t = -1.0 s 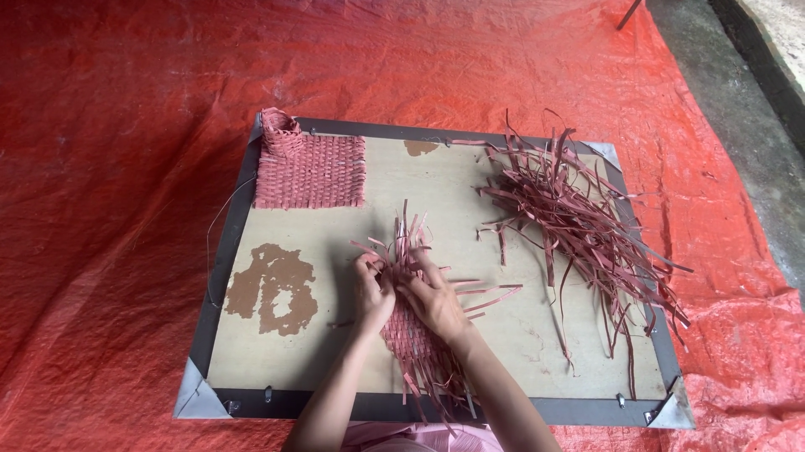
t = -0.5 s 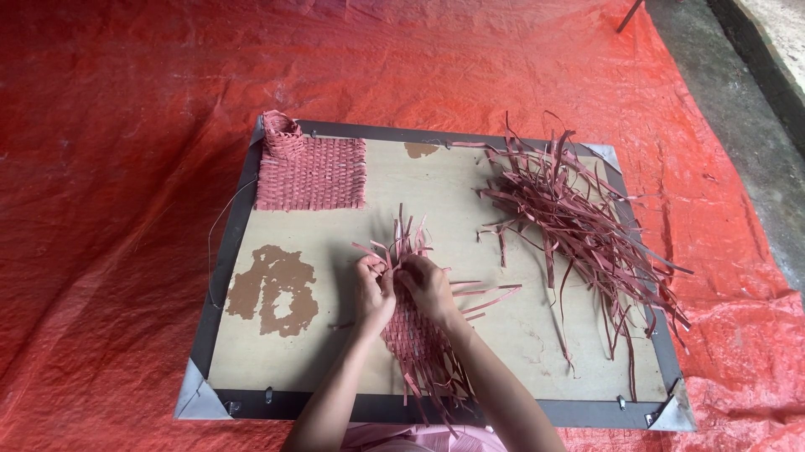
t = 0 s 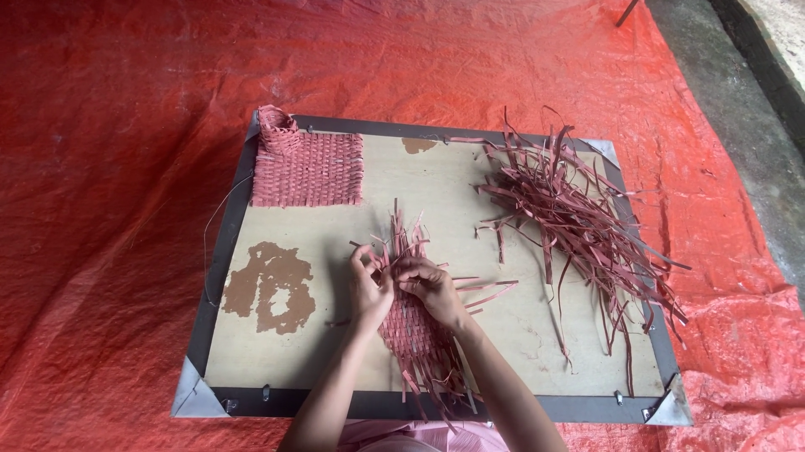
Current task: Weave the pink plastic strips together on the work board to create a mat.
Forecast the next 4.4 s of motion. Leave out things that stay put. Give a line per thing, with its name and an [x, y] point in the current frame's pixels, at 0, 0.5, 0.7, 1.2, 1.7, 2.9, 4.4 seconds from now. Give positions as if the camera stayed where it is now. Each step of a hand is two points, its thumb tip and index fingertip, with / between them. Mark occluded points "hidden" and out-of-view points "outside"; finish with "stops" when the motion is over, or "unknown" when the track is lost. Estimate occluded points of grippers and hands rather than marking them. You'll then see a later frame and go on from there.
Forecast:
left hand: [386, 266]/[367, 245] [386, 271]/[372, 246] [387, 270]/[377, 249] [400, 274]/[388, 251] [393, 267]/[375, 246] [395, 267]/[387, 270] [399, 268]/[385, 283]
right hand: [395, 286]/[396, 280] [403, 269]/[403, 263] [403, 266]/[406, 258] [406, 267]/[408, 266] [406, 268]/[404, 268] [403, 270]/[395, 265] [403, 266]/[411, 258]

